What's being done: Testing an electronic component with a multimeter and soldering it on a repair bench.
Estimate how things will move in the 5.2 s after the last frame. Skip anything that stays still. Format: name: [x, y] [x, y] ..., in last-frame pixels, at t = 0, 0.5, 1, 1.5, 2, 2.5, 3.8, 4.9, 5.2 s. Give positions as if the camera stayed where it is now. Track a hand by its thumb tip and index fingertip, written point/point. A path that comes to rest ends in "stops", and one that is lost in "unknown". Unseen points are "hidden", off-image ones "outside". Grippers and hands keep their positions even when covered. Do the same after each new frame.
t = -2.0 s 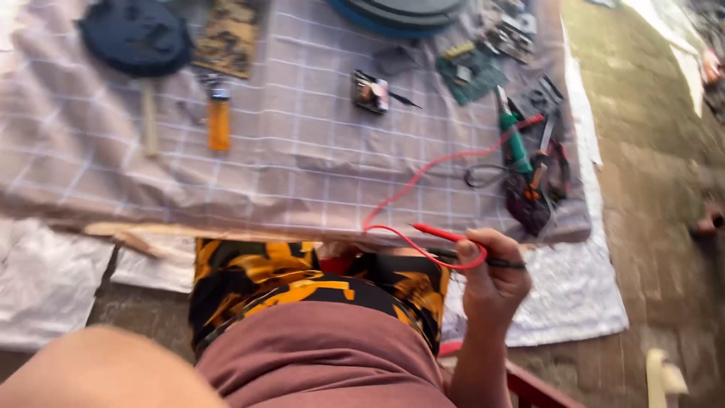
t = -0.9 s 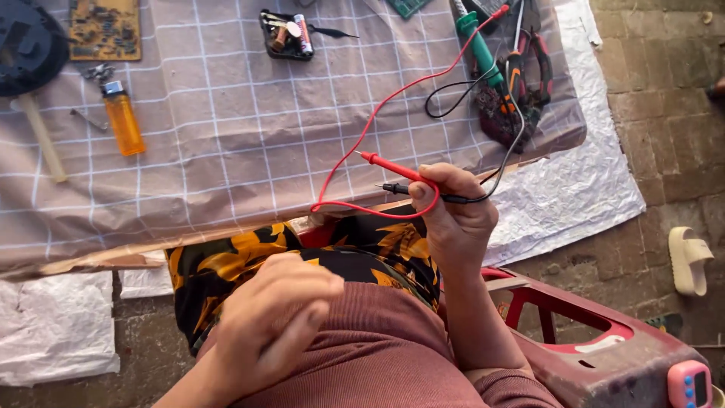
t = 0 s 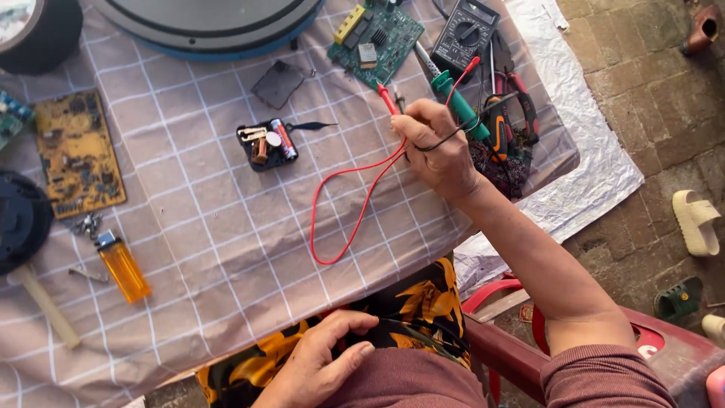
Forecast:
black multimeter probe with lead: [402, 110] [393, 155] [399, 178] [388, 165] [366, 160] [390, 146] [383, 148] stops
left hand: [367, 348]/[376, 324] [366, 334]/[373, 309] [370, 327]/[378, 305] [371, 328]/[378, 306] [369, 333]/[375, 312] [293, 331]/[294, 306] [279, 181]/[236, 126] [277, 181]/[239, 125] [277, 180]/[234, 119]
right hand: [400, 131]/[394, 122] [432, 170]/[418, 157] [453, 217]/[434, 196] [480, 168]/[460, 163] [380, 186]/[375, 172] [400, 158]/[393, 145] [314, 216]/[304, 201] [269, 207]/[265, 160] [270, 171]/[261, 149]

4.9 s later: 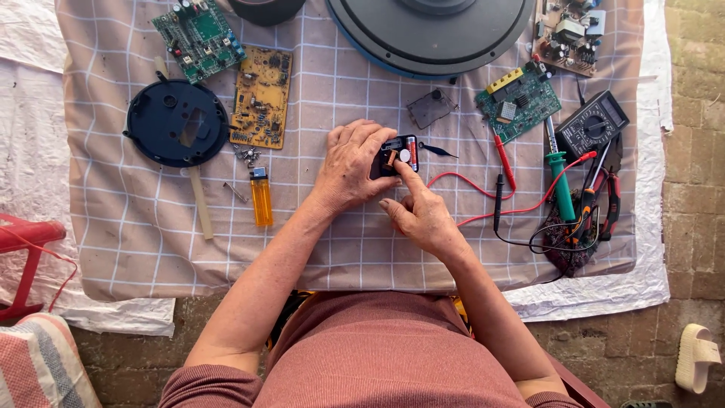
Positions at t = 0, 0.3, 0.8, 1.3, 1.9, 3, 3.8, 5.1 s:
right hand: [386, 201]/[395, 163] [404, 178]/[406, 160] [392, 158]/[390, 148] [394, 157]/[392, 150] [398, 167]/[400, 144] [397, 166]/[393, 146] [397, 168]/[392, 146] [397, 176]/[402, 154]

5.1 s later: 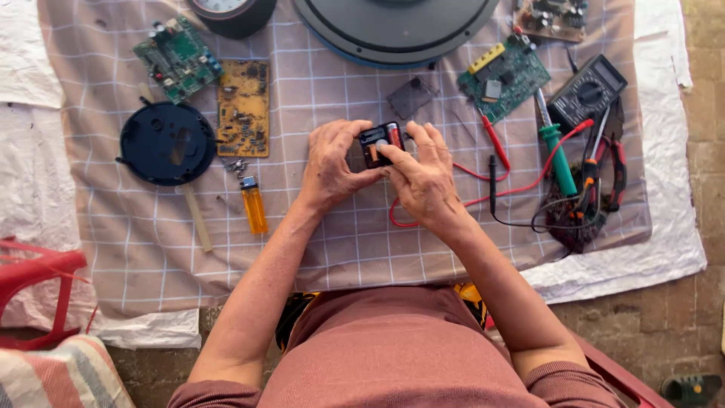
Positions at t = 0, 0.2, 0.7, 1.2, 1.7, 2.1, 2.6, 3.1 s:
right hand: [383, 173]/[385, 150] [379, 174]/[384, 150] [444, 218]/[448, 200] [615, 233]/[616, 221] [609, 231]/[615, 220] [627, 178]/[632, 172] [513, 166]/[521, 158] [486, 158]/[494, 153]

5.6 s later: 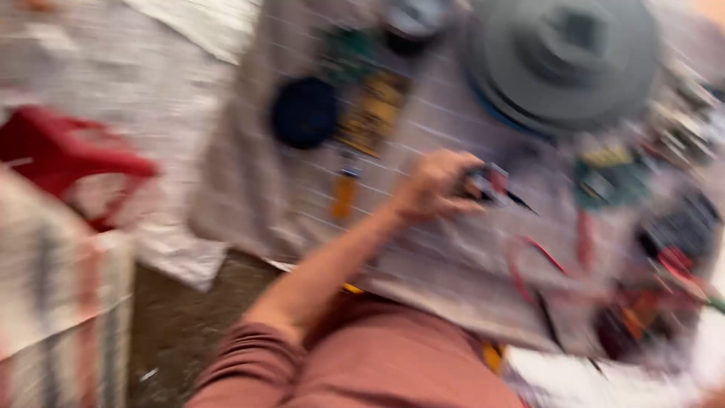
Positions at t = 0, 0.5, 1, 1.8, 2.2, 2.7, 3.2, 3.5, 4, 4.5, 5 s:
small black clock movement with battery: [484, 184] [490, 191] [488, 191] [489, 191] [490, 196] [491, 198] [492, 193] [491, 195] stops
green-handled soldering iron: [705, 295] outside [721, 312] [710, 303] [712, 310] [711, 300] [707, 303] [680, 325] [579, 325] [549, 297] [537, 293]
left hand: [483, 212]/[486, 165] [482, 217]/[485, 169] [483, 218]/[485, 170] [482, 216]/[484, 169] [483, 222]/[490, 173] [479, 225]/[490, 174] [485, 219]/[488, 173] [482, 221]/[486, 174] [479, 223]/[488, 175] [479, 224]/[489, 176] [470, 220]/[487, 177]
right hand: outside outside outside outside outside outside outside [683, 298]/[680, 308] [596, 333]/[592, 315] [559, 304]/[561, 292] [542, 296]/[547, 285]

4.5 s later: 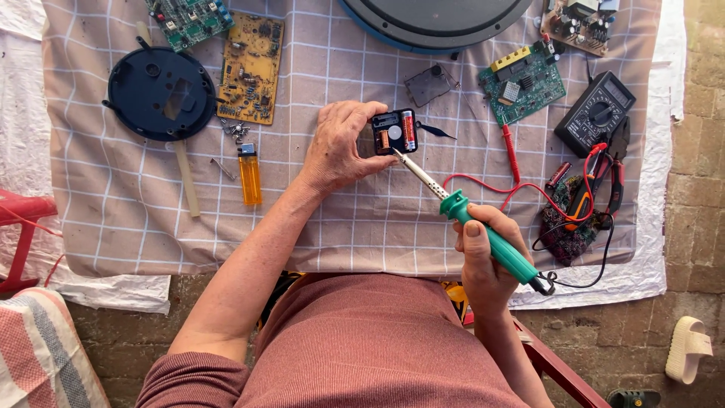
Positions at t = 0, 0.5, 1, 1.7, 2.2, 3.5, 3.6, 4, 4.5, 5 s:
green-handled soldering iron: [468, 219] [455, 218] [452, 216] [491, 212] [580, 178] [560, 170] [558, 169] [556, 170] [555, 174] [561, 199]
right hand: [476, 224]/[477, 210] [459, 221]/[461, 208] [456, 219]/[458, 206] [501, 214]/[501, 199] [583, 174]/[590, 169] [563, 164]/[567, 164] [561, 165]/[565, 165] [555, 166]/[562, 166] [551, 166]/[565, 166] [564, 193]/[571, 189]

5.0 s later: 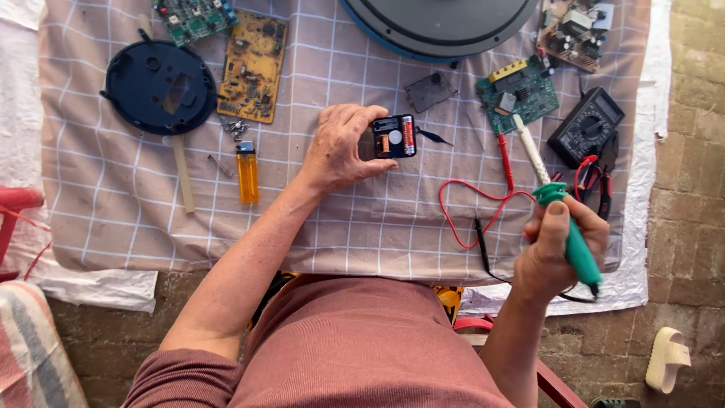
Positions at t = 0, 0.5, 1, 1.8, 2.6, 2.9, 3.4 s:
green-handled soldering iron: [557, 209] [470, 220] [465, 215] [577, 186] [552, 176] [549, 178] [538, 202]
right hand: [561, 203]/[567, 199] [465, 209]/[478, 209] [456, 206]/[470, 206] [564, 182]/[587, 178] [539, 175]/[557, 167] [533, 177]/[554, 168] [552, 194]/[552, 191]

